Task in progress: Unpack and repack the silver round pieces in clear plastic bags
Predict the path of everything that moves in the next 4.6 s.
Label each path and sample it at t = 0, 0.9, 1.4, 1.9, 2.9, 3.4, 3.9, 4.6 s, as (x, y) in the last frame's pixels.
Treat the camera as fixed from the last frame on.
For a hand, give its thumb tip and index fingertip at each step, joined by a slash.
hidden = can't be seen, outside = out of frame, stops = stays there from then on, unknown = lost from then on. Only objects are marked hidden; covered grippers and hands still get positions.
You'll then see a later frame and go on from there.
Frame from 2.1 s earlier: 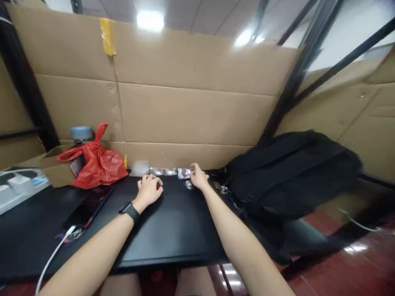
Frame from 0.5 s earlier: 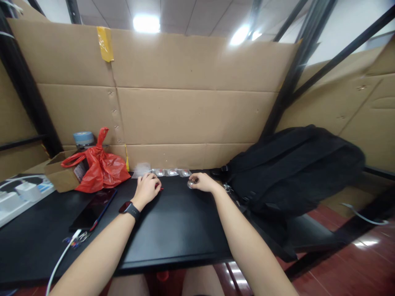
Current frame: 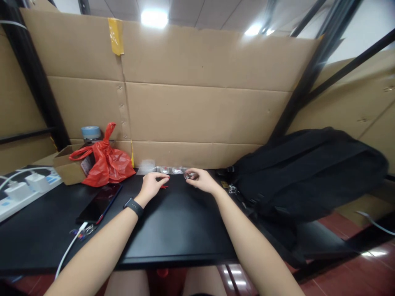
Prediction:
silver round piece: (191, 175) (174, 177) (175, 177) (176, 179) (187, 198) stops
silver round piece: hidden hidden hidden hidden (197, 182) (198, 178) (173, 174) (171, 176)
small red piece: (167, 177) (170, 177) (173, 178) (178, 184) (186, 196) (186, 196) (186, 196) hidden
right hand: (188, 181)/(186, 175) (172, 179)/(173, 179) (174, 177)/(175, 183) (176, 182)/(176, 186) (198, 187)/(196, 181) (195, 184)/(196, 180) (175, 183)/(174, 173) (171, 186)/(171, 174)

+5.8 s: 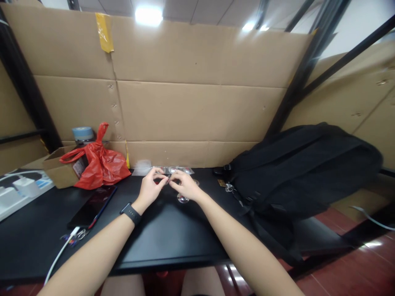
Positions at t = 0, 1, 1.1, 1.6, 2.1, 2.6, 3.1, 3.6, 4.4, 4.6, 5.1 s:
silver round piece: (183, 198) (182, 197) (183, 198) (173, 182) (172, 181) (184, 175) (188, 173) (189, 171) (194, 170) (194, 170) (191, 178)
silver round piece: (169, 178) (167, 189) (170, 191) (170, 182) (170, 181) (182, 175) (185, 173) (187, 170) (191, 169) (191, 170) (188, 178)
clear plastic bag: hidden hidden hidden hidden hidden hidden hidden (148, 166) (186, 192) (182, 186) (181, 185)
small red piece: (168, 178) (168, 187) (169, 189) (172, 184) (175, 180) (178, 176) (181, 175) (182, 172) hidden hidden hidden
left hand: (168, 179)/(163, 175) (171, 188)/(172, 188) (171, 188)/(172, 189) (169, 182)/(170, 183) (169, 182)/(170, 183) (143, 181)/(145, 179) (139, 178)/(144, 175) (147, 171)/(151, 164) (181, 204)/(185, 200) (181, 204)/(184, 196) (180, 206)/(180, 198)
right hand: (170, 183)/(170, 185) (185, 205)/(180, 198) (185, 200)/(183, 198) (171, 181)/(174, 182) (169, 186)/(167, 177) (180, 181)/(178, 171) (182, 179)/(180, 170) (184, 176)/(182, 167) (189, 175)/(186, 166) (189, 176)/(186, 167) (186, 189)/(186, 182)

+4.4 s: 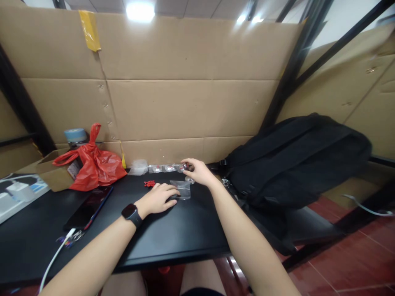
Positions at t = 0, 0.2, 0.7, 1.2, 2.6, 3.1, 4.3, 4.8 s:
silver round piece: (188, 167) (189, 167) (186, 176) (185, 179) (173, 181) (170, 184) (195, 164) (192, 169)
silver round piece: (186, 167) (186, 167) (183, 176) (182, 179) (171, 181) (168, 184) (194, 165) (191, 169)
clear plastic bag: (181, 190) (177, 184) (175, 183) (166, 183) (166, 182) (168, 184) (193, 165) (191, 169)
left hand: (176, 201)/(180, 197) (177, 202)/(180, 194) (175, 204)/(176, 195) (174, 200)/(177, 193) (170, 198)/(175, 194) (165, 185)/(169, 174) (150, 180)/(155, 177) (158, 188)/(158, 188)
right hand: (184, 172)/(181, 164) (184, 173)/(181, 165) (181, 186)/(181, 179) (181, 193)/(180, 182) (174, 186)/(174, 184) (175, 185)/(171, 174) (202, 165)/(200, 168) (196, 170)/(195, 172)

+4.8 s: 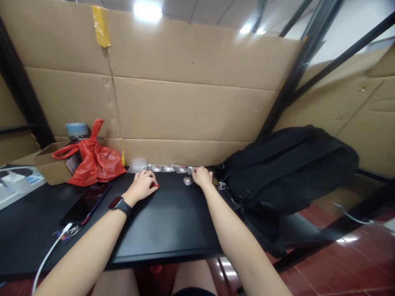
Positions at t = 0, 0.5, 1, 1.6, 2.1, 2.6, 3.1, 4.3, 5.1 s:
silver round piece: (188, 181) (188, 179) (180, 172) (168, 175) (169, 175) (168, 175) (168, 175) (165, 176) (165, 176)
small red piece: hidden (160, 180) (164, 181) (166, 176) (167, 176) (167, 176) (167, 176) hidden hidden
left hand: (157, 187)/(157, 187) (158, 180)/(159, 183) (164, 181)/(163, 178) (164, 177)/(165, 177) (166, 178)/(167, 177) (166, 178)/(168, 178) (167, 179)/(169, 180) (167, 178)/(161, 172) (168, 181)/(168, 176)
right hand: (194, 172)/(193, 173) (185, 186)/(185, 179) (176, 179)/(175, 169) (169, 185)/(168, 166) (169, 185)/(168, 167) (169, 185)/(168, 167) (169, 186)/(167, 167) (167, 179)/(167, 179) (168, 175)/(168, 179)

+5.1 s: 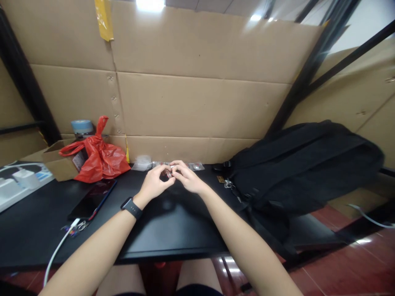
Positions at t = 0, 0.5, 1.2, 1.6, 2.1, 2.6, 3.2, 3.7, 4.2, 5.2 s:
silver round piece: (170, 173) (167, 178) (174, 199) stops
silver round piece: hidden hidden (192, 178) (193, 176) (189, 172) (178, 172) (169, 172) stops
small red piece: hidden (171, 177) (174, 197) stops
small red piece: hidden hidden hidden hidden (157, 179) (161, 174) (166, 172) (167, 173) (168, 173) (166, 178)
left hand: (173, 178)/(173, 173) (172, 182)/(175, 177) (170, 177)/(174, 178) (157, 187)/(156, 185) (156, 183)/(156, 184) (158, 177)/(163, 175) (167, 174)/(169, 176) (169, 174)/(168, 174) (168, 175)/(168, 175) (164, 174)/(167, 170)
right hand: (173, 173)/(173, 176) (173, 175)/(173, 178) (189, 181)/(188, 175) (190, 181)/(191, 175) (185, 178)/(186, 174) (175, 179)/(175, 171) (167, 182)/(169, 168) (168, 184)/(170, 168) (168, 183)/(171, 171) (169, 174)/(171, 179)

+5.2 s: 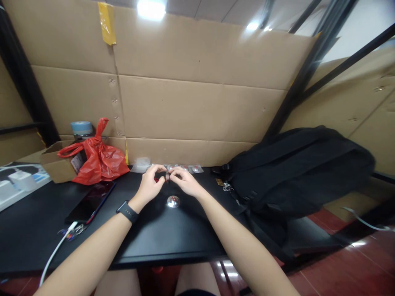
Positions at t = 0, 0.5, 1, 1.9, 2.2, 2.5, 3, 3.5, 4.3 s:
silver round piece: (173, 201) (173, 201) (172, 202) (171, 177) (176, 175) (180, 173) (189, 167) (190, 170) (182, 183)
silver round piece: (167, 176) (167, 184) (161, 178) (168, 178) (173, 175) (177, 173) (186, 167) (187, 170) (180, 185)
clear plastic bag: hidden hidden hidden hidden hidden hidden (162, 165) (180, 189) (172, 184)
small red piece: (173, 199) (173, 199) (173, 199) (174, 178) (178, 175) (181, 174) (189, 167) hidden hidden
small red piece: (166, 180) (165, 182) hidden hidden (170, 178) (174, 178) (182, 171) hidden hidden
left hand: (164, 176)/(166, 172) (166, 182)/(167, 183) (160, 178)/(160, 180) (167, 180)/(167, 181) (151, 174)/(151, 176) (141, 178)/(142, 176) (160, 173)/(162, 165) (181, 203)/(182, 200) (177, 204)/(182, 195)
right hand: (169, 176)/(171, 181) (170, 189)/(170, 186) (173, 202)/(172, 201) (168, 183)/(166, 174) (171, 180)/(171, 171) (174, 179)/(173, 171) (182, 172)/(183, 164) (186, 176)/(184, 168) (184, 194)/(178, 184)

